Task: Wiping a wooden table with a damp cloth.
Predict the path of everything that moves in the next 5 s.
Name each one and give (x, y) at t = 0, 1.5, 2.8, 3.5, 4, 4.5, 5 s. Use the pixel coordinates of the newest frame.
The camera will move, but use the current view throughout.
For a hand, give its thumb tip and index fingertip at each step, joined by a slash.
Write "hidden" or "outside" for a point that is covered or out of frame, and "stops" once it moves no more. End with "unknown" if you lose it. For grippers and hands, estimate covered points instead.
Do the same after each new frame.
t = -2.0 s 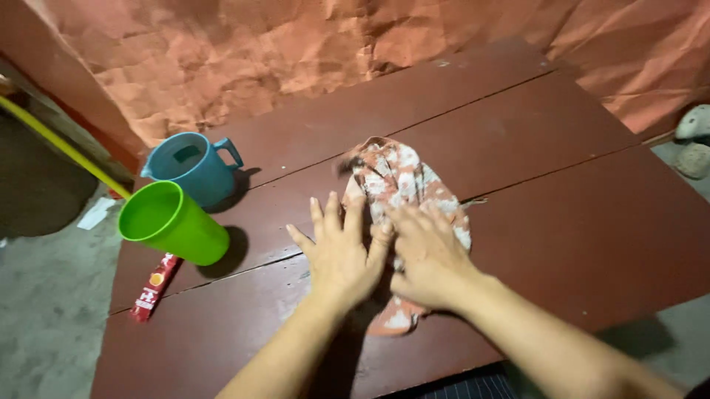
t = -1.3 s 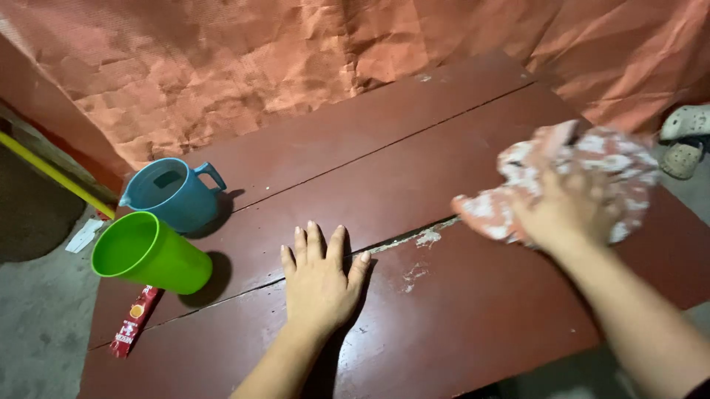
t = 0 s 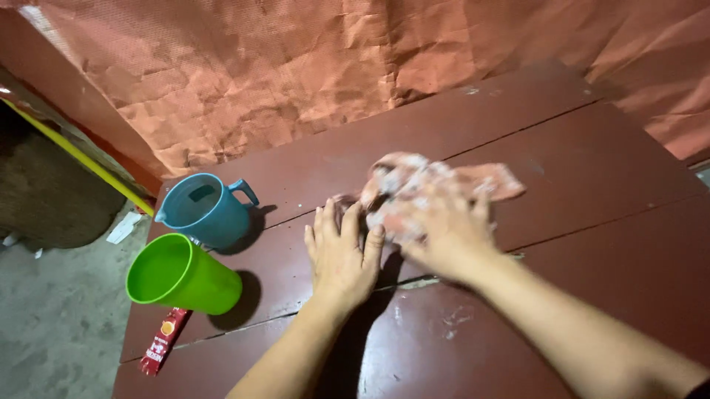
orange and white patterned cloth: (427, 197) (521, 94) (409, 194) (523, 178) (512, 196) (575, 226) (489, 251)
left hand: (379, 229)/(353, 204) (375, 190)/(347, 169) (356, 190)/(333, 174) (414, 266)/(388, 235) (399, 264)/(373, 232) (396, 260)/(375, 232) (442, 334)/(406, 283)
right hand: (398, 245)/(396, 203) (481, 117)/(506, 90) (377, 249)/(382, 210) (473, 219)/(495, 176) (477, 240)/(483, 208) (524, 266)/(545, 225) (472, 309)/(467, 256)

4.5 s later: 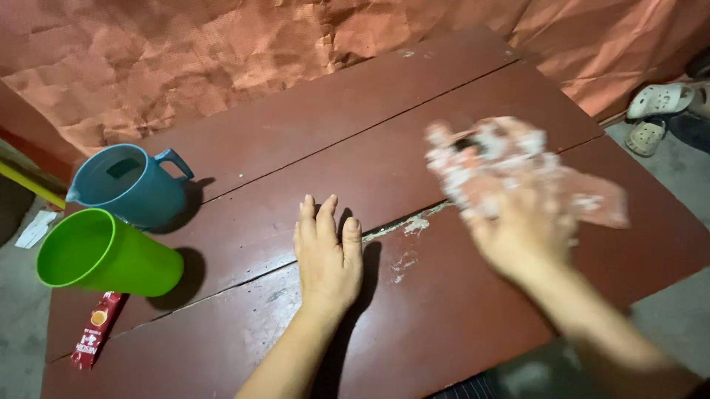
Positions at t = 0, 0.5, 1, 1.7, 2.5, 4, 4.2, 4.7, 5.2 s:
orange and white patterned cloth: (513, 177) (438, 207) (490, 203) (640, 169) (333, 263) (277, 246) (252, 359) (272, 241) (267, 251)
left hand: (351, 222)/(330, 198) (397, 284)/(361, 242) (405, 281)/(367, 238) (405, 295)/(368, 251) (409, 297)/(362, 237) (317, 274)/(299, 240) (276, 395)/(266, 362) (315, 263)/(295, 225) (325, 276)/(296, 234)
right hand: (471, 219)/(487, 180) (426, 262)/(419, 213) (453, 254)/(466, 210) (599, 213)/(632, 184) (409, 211)/(375, 205) (380, 260)/(387, 227) (374, 260)/(380, 225) (360, 255)/(366, 215) (362, 256)/(373, 217)

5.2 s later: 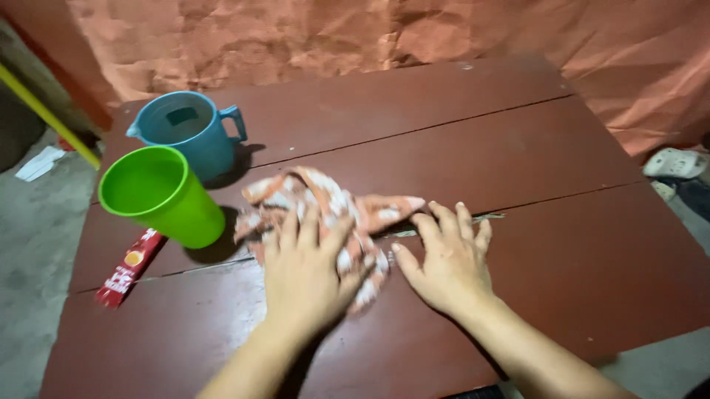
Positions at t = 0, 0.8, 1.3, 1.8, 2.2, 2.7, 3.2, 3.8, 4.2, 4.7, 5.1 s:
orange and white patterned cloth: (316, 227) (315, 166) (296, 112) (398, 120) (322, 96) (331, 153) (346, 251) (315, 224) (285, 344) (316, 207) (361, 298)
left hand: (369, 262)/(347, 216) (353, 200)/(329, 135) (333, 125)/(312, 92) (412, 140)/(408, 111) (358, 108)/(345, 80) (358, 172)/(345, 141) (375, 302)/(372, 247) (343, 251)/(332, 202) (316, 378)/(309, 343) (351, 236)/(336, 191) (392, 359)/(390, 294)
right hand: (399, 251)/(415, 216) (394, 217)/(401, 177) (389, 211)/(396, 177) (389, 210)/(397, 176) (389, 209)/(396, 175) (393, 204)/(402, 176) (414, 203)/(415, 189) (418, 235)/(415, 213) (410, 232)/(411, 213) (412, 234)/(412, 215) (416, 232)/(415, 213)

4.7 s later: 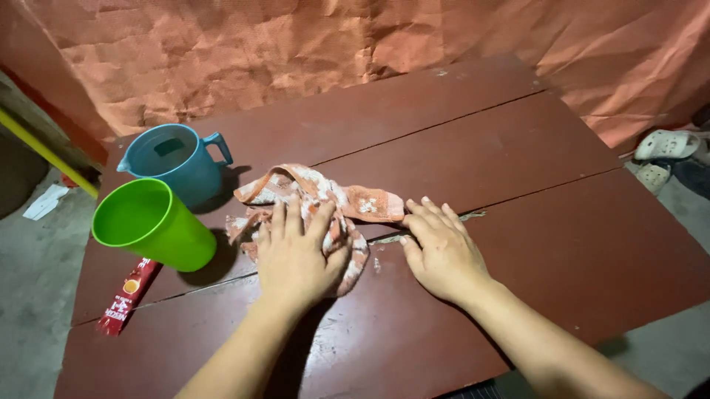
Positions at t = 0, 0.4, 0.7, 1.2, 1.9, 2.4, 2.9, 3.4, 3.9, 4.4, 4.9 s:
orange and white patterned cloth: (311, 219) (358, 305) (399, 271) (394, 225) (416, 224) (495, 215) (461, 306) (437, 205) (564, 239) (473, 223) (642, 213)
left hand: (346, 245)/(329, 202) (391, 363)/(385, 299) (416, 273)/(385, 220) (330, 244)/(307, 212) (334, 245)/(316, 220) (332, 251)/(316, 218) (382, 249)/(368, 224) (379, 248)/(352, 216) (396, 254)/(373, 222) (437, 239)/(415, 195) (442, 255)/(423, 214)
right hand: (406, 240)/(405, 221) (411, 237)/(408, 219) (439, 190)/(434, 180) (347, 292)/(340, 232) (378, 271)/(386, 225) (449, 232)/(473, 204) (418, 364)/(431, 332) (393, 242)/(387, 198) (505, 255)/(523, 218) (437, 261)/(436, 220) (586, 217)/(619, 199)

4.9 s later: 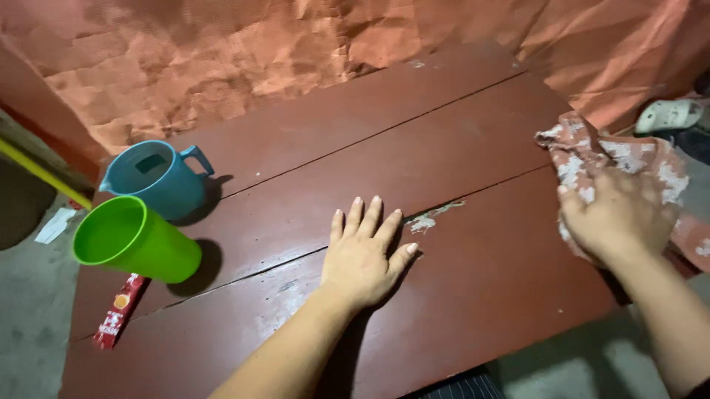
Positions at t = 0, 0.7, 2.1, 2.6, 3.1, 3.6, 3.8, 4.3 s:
orange and white patterned cloth: (621, 183) (612, 225) (441, 157) (478, 97) (397, 106) (466, 77) (497, 70) (328, 128)
left hand: (415, 249)/(396, 210) (411, 249)/(393, 210) (378, 198)/(367, 197) (357, 178)/(333, 157) (355, 179)/(330, 159) (355, 177)/(329, 158) (354, 176)/(330, 158) (350, 171)/(316, 139)
right hand: (566, 194)/(599, 171) (557, 236)/(584, 200) (401, 189)/(410, 162) (444, 106)/(461, 88) (357, 136)/(367, 110) (432, 83)/(453, 67) (484, 76)/(508, 56) (317, 115)/(317, 103)

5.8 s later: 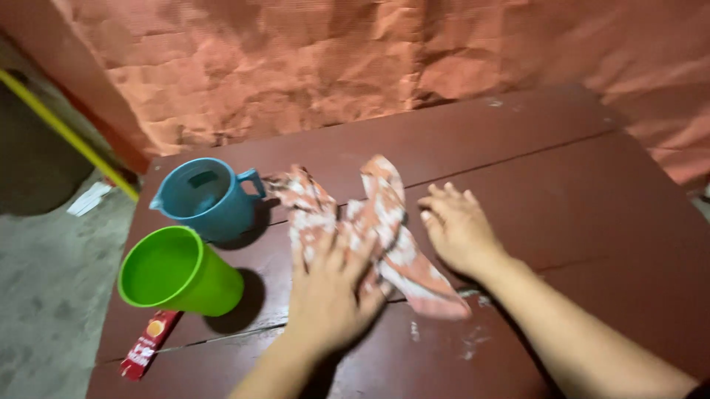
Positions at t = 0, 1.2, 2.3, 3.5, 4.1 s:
orange and white patterned cloth: (357, 238) (395, 341) (554, 317) (500, 338) (603, 279)
left hand: (387, 287)/(371, 234) (404, 387)/(406, 342) (404, 301)/(364, 246) (381, 337)/(365, 293) (371, 335)/(364, 297)
right hand: (429, 215)/(425, 202) (441, 259)/(428, 257) (649, 172)/(620, 151) (449, 379)/(460, 318) (541, 285)/(571, 251)

